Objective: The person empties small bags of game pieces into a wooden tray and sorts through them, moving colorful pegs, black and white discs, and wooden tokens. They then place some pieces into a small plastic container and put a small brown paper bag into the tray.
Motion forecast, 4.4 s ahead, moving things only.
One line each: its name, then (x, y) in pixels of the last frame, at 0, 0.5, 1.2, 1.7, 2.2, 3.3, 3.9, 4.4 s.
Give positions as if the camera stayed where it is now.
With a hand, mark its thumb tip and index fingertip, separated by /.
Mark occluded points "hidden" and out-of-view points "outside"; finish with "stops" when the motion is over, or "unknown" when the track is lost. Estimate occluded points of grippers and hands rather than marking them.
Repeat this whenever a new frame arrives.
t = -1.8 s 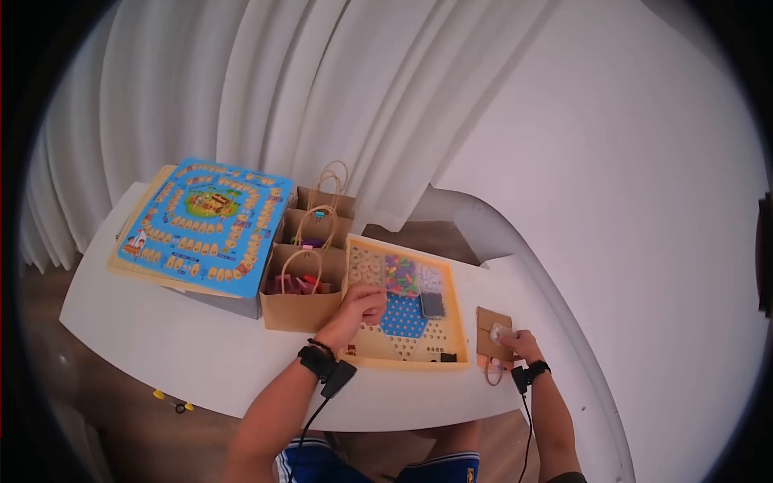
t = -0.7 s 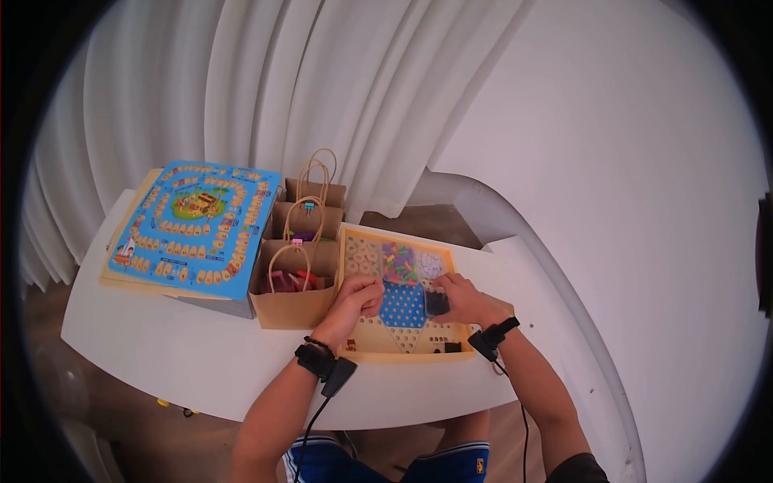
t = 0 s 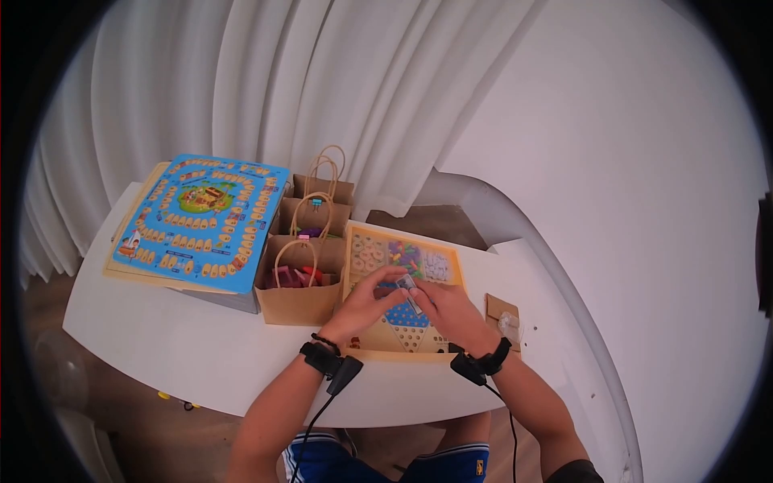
clear plastic box for black discs: (405, 289) (410, 296) (417, 299) (426, 299) (494, 275) (507, 308) (503, 311) (505, 275)
left hand: (404, 295)/(406, 271) (400, 299)/(407, 275) (402, 311)/(411, 275) (398, 325)/(434, 294) (398, 321)/(418, 287) (392, 316)/(400, 302) (392, 313)/(398, 304) (391, 318)/(394, 306)
right hand: (415, 296)/(412, 286) (428, 288)/(422, 283) (430, 305)/(424, 292) (437, 303)/(431, 290) (497, 276)/(491, 271) (513, 286)/(507, 295) (522, 295)/(520, 301) (525, 303)/(524, 299)

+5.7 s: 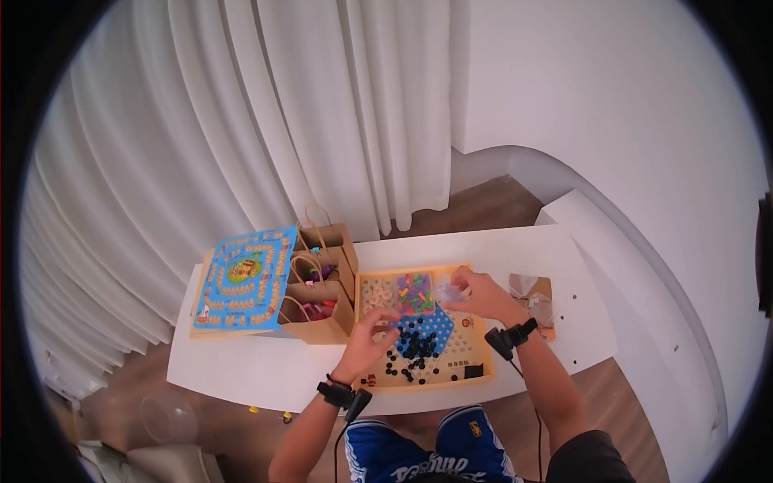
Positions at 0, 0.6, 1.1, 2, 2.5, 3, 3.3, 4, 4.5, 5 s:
clear plastic box for white discs: (452, 290) (420, 327) (417, 331) (542, 308) stops
clear plastic box for colorful pegs: (414, 292) (414, 292) (414, 292) (414, 292) (414, 292) (414, 292) (414, 292) (415, 305) (408, 322) (410, 325)
left hand: (400, 334)/(398, 317) (431, 344)/(417, 309) (409, 357)/(411, 303) (393, 359)/(403, 327) (388, 358)/(396, 341) (388, 359)/(394, 346) (387, 360)/(393, 345) (386, 360)/(391, 341) (415, 342)/(400, 307) (424, 343)/(398, 303)
right hand: (448, 310)/(457, 287) (431, 323)/(427, 323) (444, 335)/(445, 332) (566, 323)/(562, 309) (583, 297)/(583, 301) (557, 299)/(557, 295) (427, 317)/(422, 297) (416, 324)/(414, 287) (407, 328)/(416, 312) (422, 333)/(429, 310)

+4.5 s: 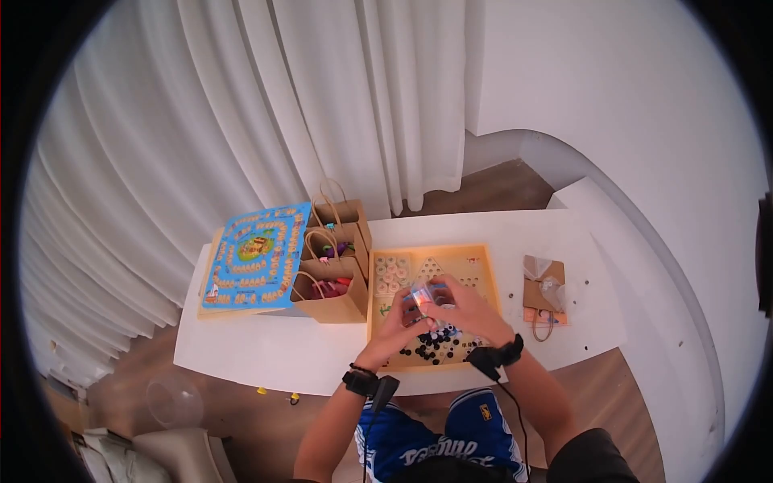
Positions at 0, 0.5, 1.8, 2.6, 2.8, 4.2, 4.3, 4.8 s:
clear plastic box for colorful pegs: (425, 301) (426, 303) (455, 299) (604, 278) (606, 252) (592, 259) stops
left hand: (432, 322)/(416, 285) (440, 322)/(414, 280) (421, 323)/(436, 274) (407, 319)/(412, 284) (403, 320)/(409, 287) (390, 300)/(404, 285) (390, 301)/(404, 286) (391, 314)/(397, 292)
right hand: (425, 307)/(433, 291) (439, 313)/(447, 289) (485, 291)/(487, 279) (616, 275)/(615, 269) (625, 251)/(625, 242) (614, 236)/(614, 232) (594, 238)/(594, 230) (399, 316)/(392, 278)

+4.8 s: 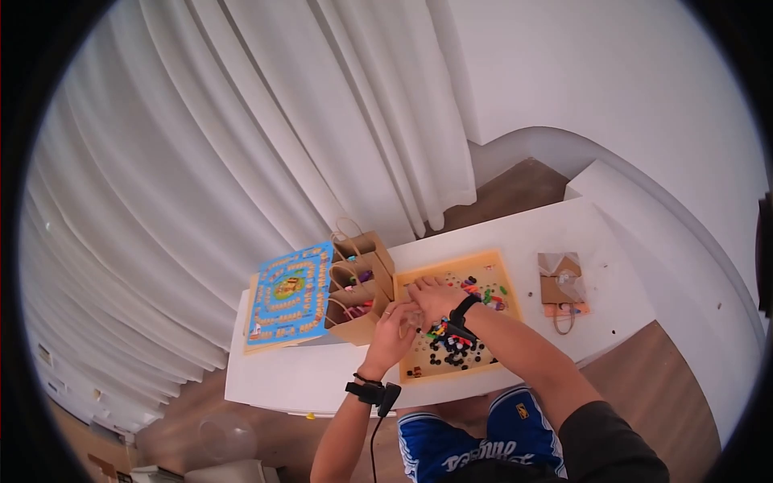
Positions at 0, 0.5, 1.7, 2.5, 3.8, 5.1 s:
clear plastic box for wooden tokens: (413, 299) (437, 295) (461, 308) (462, 308) (449, 301) (487, 280)
left hand: (413, 326)/(416, 306) (424, 306)/(427, 305) (438, 309)/(448, 308) (438, 308)/(449, 307) (425, 302)/(430, 302) (445, 335)/(454, 317)
right hand: (425, 329)/(415, 296) (432, 312)/(452, 280) (460, 307)/(471, 285) (459, 304)/(471, 284) (466, 317)/(457, 265) (494, 302)/(497, 250)

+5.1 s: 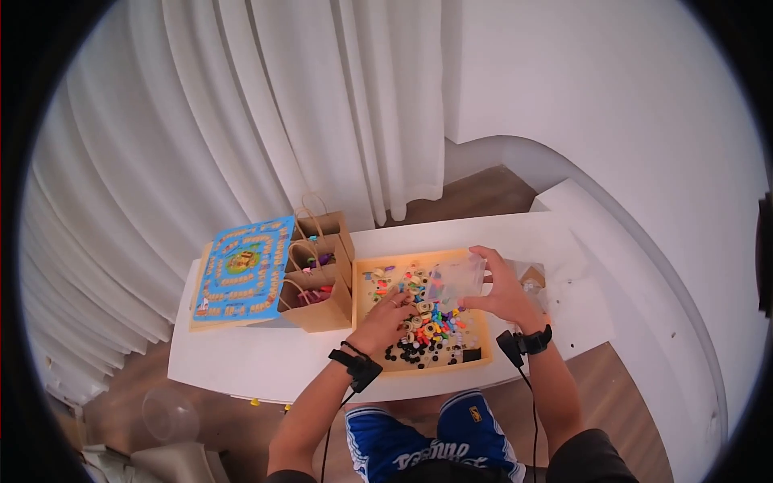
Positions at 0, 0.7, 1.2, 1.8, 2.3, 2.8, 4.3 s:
clear plastic box for wooden tokens: (458, 279) (522, 281) (521, 301) (527, 302) stops
three brown paper bags clipped together: (319, 272) (319, 272) (319, 272) (319, 272) (319, 272) (319, 272) (363, 289)
left hand: (402, 330)/(414, 313) (411, 347)/(433, 308) (403, 343)/(422, 306) (418, 322)/(437, 303) (336, 320)/(344, 315) (297, 275)/(302, 254) (418, 301)/(416, 298)
right hand: (462, 302)/(471, 250) (511, 295)/(522, 263) (507, 323)/(525, 305) (492, 300)/(499, 293) (486, 273)/(485, 280) (487, 282)/(484, 283) (471, 296)/(469, 296)

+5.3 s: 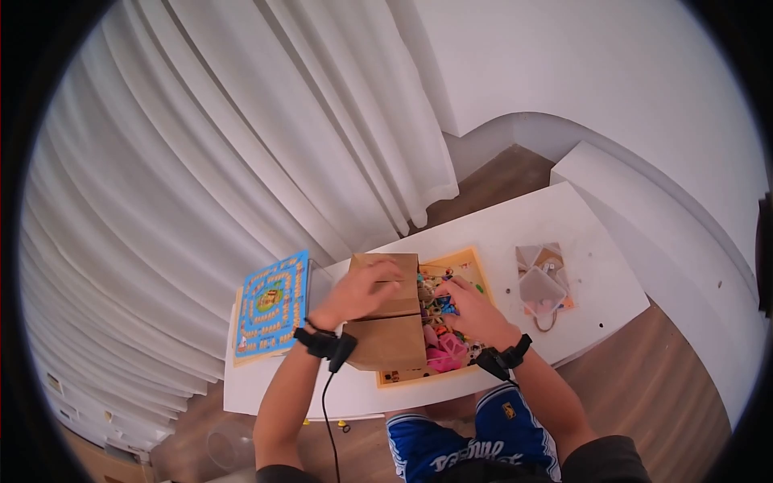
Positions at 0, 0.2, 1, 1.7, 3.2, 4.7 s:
three brown paper bags clipped together: (385, 312) (385, 312) (384, 310) (389, 308) (392, 291) (397, 296)
left hand: (397, 290)/(400, 279) (344, 277)/(349, 264) (343, 294)/(353, 276) (343, 288)/(356, 269) (339, 261)/(355, 244) (337, 264)/(358, 244)
right hand: (447, 316)/(441, 297) (442, 317)/(433, 292) (423, 314)/(419, 286) (426, 315)/(408, 300) (423, 305)/(410, 279) (429, 309)/(409, 282)

